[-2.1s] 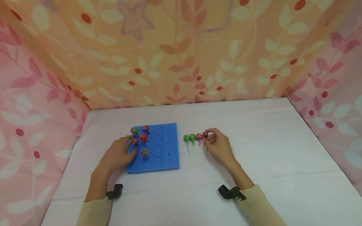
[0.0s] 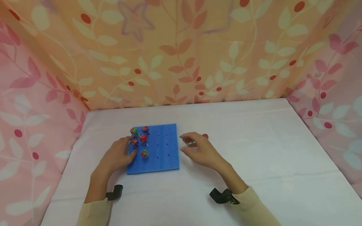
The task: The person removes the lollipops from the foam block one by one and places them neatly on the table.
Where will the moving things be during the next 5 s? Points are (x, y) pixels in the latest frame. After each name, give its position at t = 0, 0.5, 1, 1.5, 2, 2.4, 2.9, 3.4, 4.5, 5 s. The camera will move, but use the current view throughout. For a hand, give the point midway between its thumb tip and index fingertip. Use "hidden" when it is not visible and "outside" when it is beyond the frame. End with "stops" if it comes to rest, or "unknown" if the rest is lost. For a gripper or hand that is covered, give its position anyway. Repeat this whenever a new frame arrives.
right hand: (180, 145) (148, 153) (148, 153) (149, 151) (153, 148) (154, 147) (152, 150) (151, 151) (140, 154) (141, 154)

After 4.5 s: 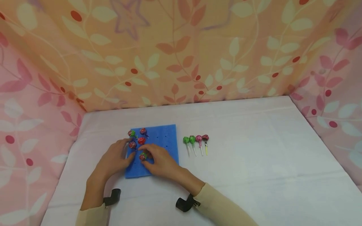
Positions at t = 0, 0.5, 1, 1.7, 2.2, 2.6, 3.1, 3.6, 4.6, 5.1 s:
green and red lollipop: (143, 157) (143, 156) (142, 156) (140, 154) (148, 154) (161, 149) (175, 139) (183, 139) (204, 135) (211, 135)
right hand: (138, 157) (139, 157) (138, 156) (138, 155) (146, 156) (160, 152) (173, 142) (182, 141) (204, 137) (210, 137)

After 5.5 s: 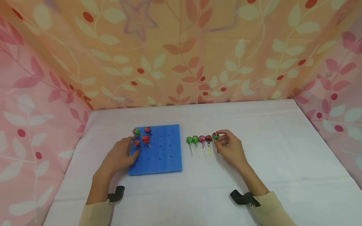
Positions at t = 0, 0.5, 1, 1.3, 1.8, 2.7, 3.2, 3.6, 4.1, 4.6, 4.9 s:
right hand: (215, 138) (215, 140) (215, 140) (217, 138) (211, 137) (187, 138) (183, 140) (178, 143) (167, 146) (157, 145) (152, 143)

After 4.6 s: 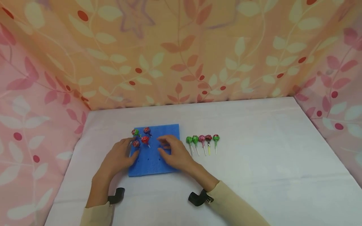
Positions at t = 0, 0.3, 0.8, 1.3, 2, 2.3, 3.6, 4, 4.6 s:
bright red lollipop: (145, 140) (145, 140) (145, 140) (144, 141) (143, 141) (142, 140) (143, 136) (144, 136) (152, 137)
right hand: (157, 146) (152, 144) (145, 142) (144, 143) (144, 143) (142, 141) (143, 139) (144, 138) (151, 139)

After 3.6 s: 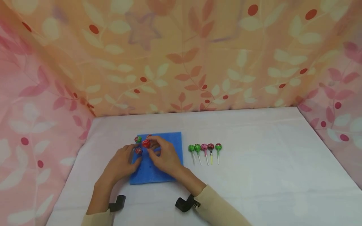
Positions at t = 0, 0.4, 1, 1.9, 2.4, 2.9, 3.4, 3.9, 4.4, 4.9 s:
bright red lollipop: (146, 144) (147, 144) (154, 144) (195, 137) (214, 139) (225, 145) stops
right hand: (145, 146) (146, 145) (153, 147) (194, 140) (214, 143) (226, 148) stops

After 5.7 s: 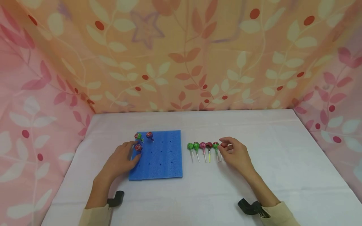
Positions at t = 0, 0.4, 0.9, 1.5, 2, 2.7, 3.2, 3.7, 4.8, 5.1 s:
right hand: (219, 145) (205, 147) (192, 150) (177, 153) (161, 151) (144, 150) (138, 150) (135, 149) (137, 147) (137, 147)

